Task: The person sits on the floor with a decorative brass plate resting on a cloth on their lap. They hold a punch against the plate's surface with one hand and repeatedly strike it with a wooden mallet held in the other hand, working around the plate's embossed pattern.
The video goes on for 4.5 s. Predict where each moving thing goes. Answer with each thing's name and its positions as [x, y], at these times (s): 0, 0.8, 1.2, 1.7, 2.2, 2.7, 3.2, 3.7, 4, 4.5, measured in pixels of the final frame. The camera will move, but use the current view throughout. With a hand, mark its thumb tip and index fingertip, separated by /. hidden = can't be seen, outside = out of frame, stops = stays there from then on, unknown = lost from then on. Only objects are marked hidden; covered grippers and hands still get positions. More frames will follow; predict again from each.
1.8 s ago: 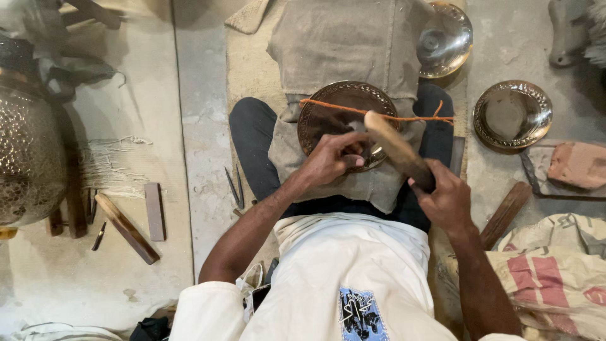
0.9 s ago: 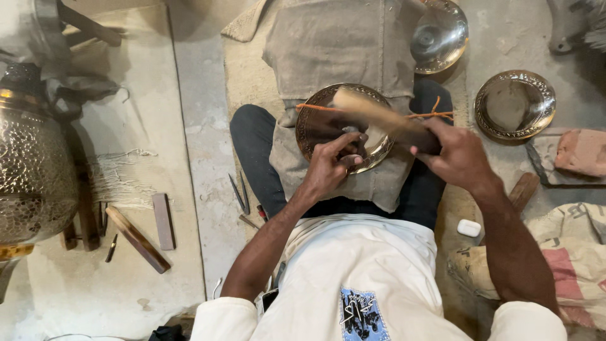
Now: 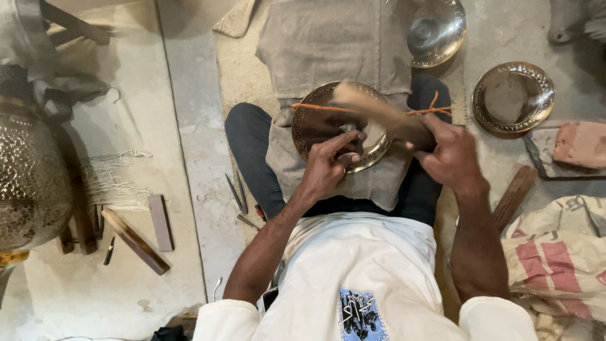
flat wooden mallet: [384, 116] [389, 134] [455, 89] [388, 127] [391, 130] [395, 132] [393, 127] [397, 121] [426, 96] [452, 87]
right hand: [410, 146]/[417, 117] [430, 163]/[428, 137] [420, 142]/[434, 127] [422, 158]/[423, 129] [426, 159]/[421, 123] [444, 163]/[431, 129] [438, 159]/[427, 125] [425, 151]/[426, 123] [418, 147]/[431, 124] [428, 138]/[443, 130]

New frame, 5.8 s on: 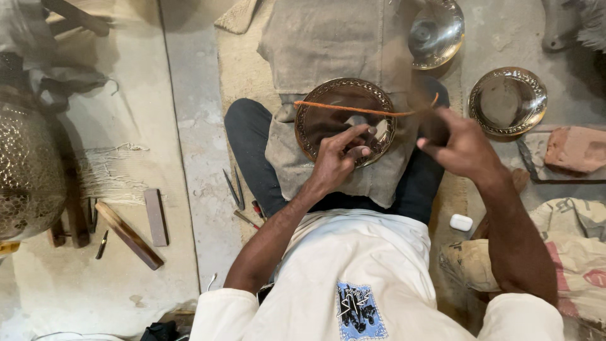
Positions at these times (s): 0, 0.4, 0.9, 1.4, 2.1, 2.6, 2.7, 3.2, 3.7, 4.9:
flat wooden mallet: [422, 95] [405, 97] [390, 81] [389, 103] [398, 124] [388, 144] [408, 129] [407, 106] [387, 131] [411, 87]
small metal punch: [358, 124] [358, 125] [350, 129] [340, 128] [352, 128] stops
left hand: [368, 151]/[367, 126] [366, 151]/[367, 129] [356, 144]/[351, 119] [341, 147]/[340, 122] [357, 157]/[369, 133] [351, 162]/[366, 139] [351, 157]/[358, 129] [354, 155]/[357, 128] stops
right hand: [421, 143]/[426, 118] [414, 140]/[415, 117] [390, 128]/[400, 110] [380, 148]/[401, 122] [409, 171]/[423, 136] [408, 187]/[415, 156] [422, 178]/[436, 144] [423, 160]/[430, 126] [415, 171]/[416, 138] [421, 144]/[430, 107]

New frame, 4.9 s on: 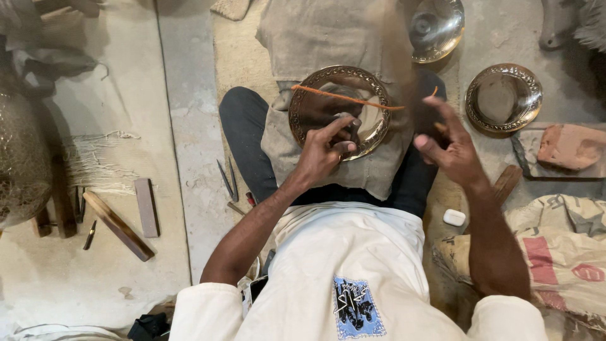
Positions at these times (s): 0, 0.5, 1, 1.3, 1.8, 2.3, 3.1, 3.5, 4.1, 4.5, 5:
flat wooden mallet: [409, 81] [379, 119] [387, 106] [398, 90] [384, 124] [394, 131] [403, 82] [395, 93] [391, 110] [414, 74] [400, 85]
right hand: [418, 138]/[428, 101] [412, 156]/[408, 121] [418, 148]/[421, 112] [419, 145]/[423, 108] [415, 164]/[415, 129] [418, 171]/[424, 137] [431, 137]/[438, 98] [426, 140]/[429, 103] [419, 150]/[417, 114] [436, 128]/[447, 88] [435, 132]/[439, 93]

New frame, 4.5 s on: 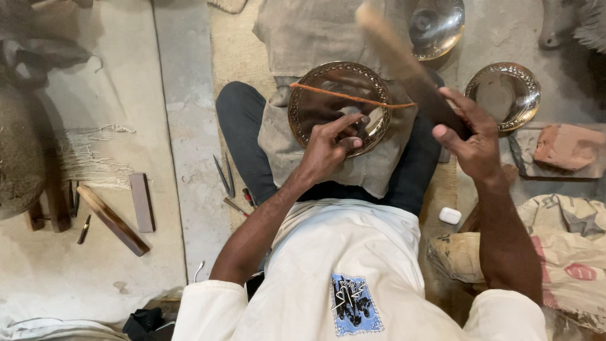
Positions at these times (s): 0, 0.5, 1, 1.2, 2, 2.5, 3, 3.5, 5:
flat wooden mallet: [413, 72] [399, 82] [409, 74] [409, 75] [425, 68] [413, 72] [394, 105] [393, 113] [399, 48]
small metal punch: [351, 113] [350, 112] [351, 112] [351, 112] [354, 113] [355, 111] [355, 111] [353, 112] [317, 88]
left hand: [360, 143]/[363, 114] [361, 140]/[359, 115] [359, 140]/[359, 115] [358, 141]/[359, 116] [365, 143]/[365, 116] [365, 140]/[364, 115] [364, 139]/[364, 113] [364, 138]/[365, 115] [319, 104]/[324, 82]
right hand: [434, 127]/[445, 86] [433, 131]/[438, 91] [434, 134]/[438, 94] [432, 129]/[438, 90] [437, 129]/[445, 90] [434, 130]/[440, 88] [429, 146]/[423, 111] [424, 152]/[423, 116] [390, 106]/[408, 88]

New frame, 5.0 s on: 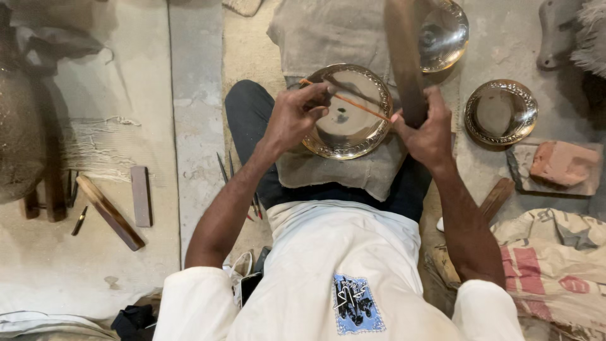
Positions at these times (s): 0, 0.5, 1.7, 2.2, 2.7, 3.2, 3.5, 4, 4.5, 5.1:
flat wooden mallet: [405, 59] [421, 129] [384, 120] [407, 105] [373, 125] [387, 126] [381, 135] [392, 109] [417, 97] [392, 113]
small metal punch: [324, 93] [349, 121] [343, 121] [346, 122] [347, 125] [350, 123] stops
left hand: [325, 108]/[330, 88] [347, 149]/[360, 126] [348, 149]/[352, 123] [348, 149]/[354, 123] [350, 149]/[353, 125] [350, 149]/[356, 124] [350, 149]/[355, 129] [352, 149]/[356, 123] stops
right hand: [393, 114]/[413, 97] [402, 170]/[417, 153] [406, 158]/[409, 130] [407, 151]/[417, 123] [404, 166]/[404, 138] [403, 160]/[412, 136] [400, 168]/[407, 144] [406, 151]/[412, 122] [407, 146]/[421, 102] [402, 154]/[412, 128]

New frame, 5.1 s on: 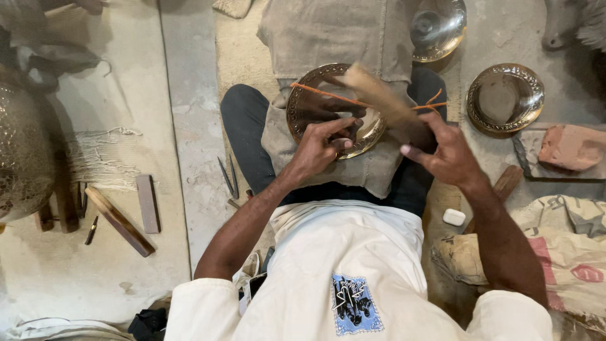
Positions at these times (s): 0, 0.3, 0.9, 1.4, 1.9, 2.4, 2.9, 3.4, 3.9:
flat wooden mallet: [390, 107] [389, 108] [419, 108] [423, 103] [413, 88] [384, 117] [398, 104] [392, 109] [387, 126]
right hand: [402, 148]/[412, 121] [395, 152]/[407, 118] [399, 155]/[416, 137] [417, 148]/[435, 125] [406, 142]/[415, 103] [420, 148]/[421, 126] [403, 135]/[414, 118] [405, 146]/[417, 126] [414, 155]/[420, 136]

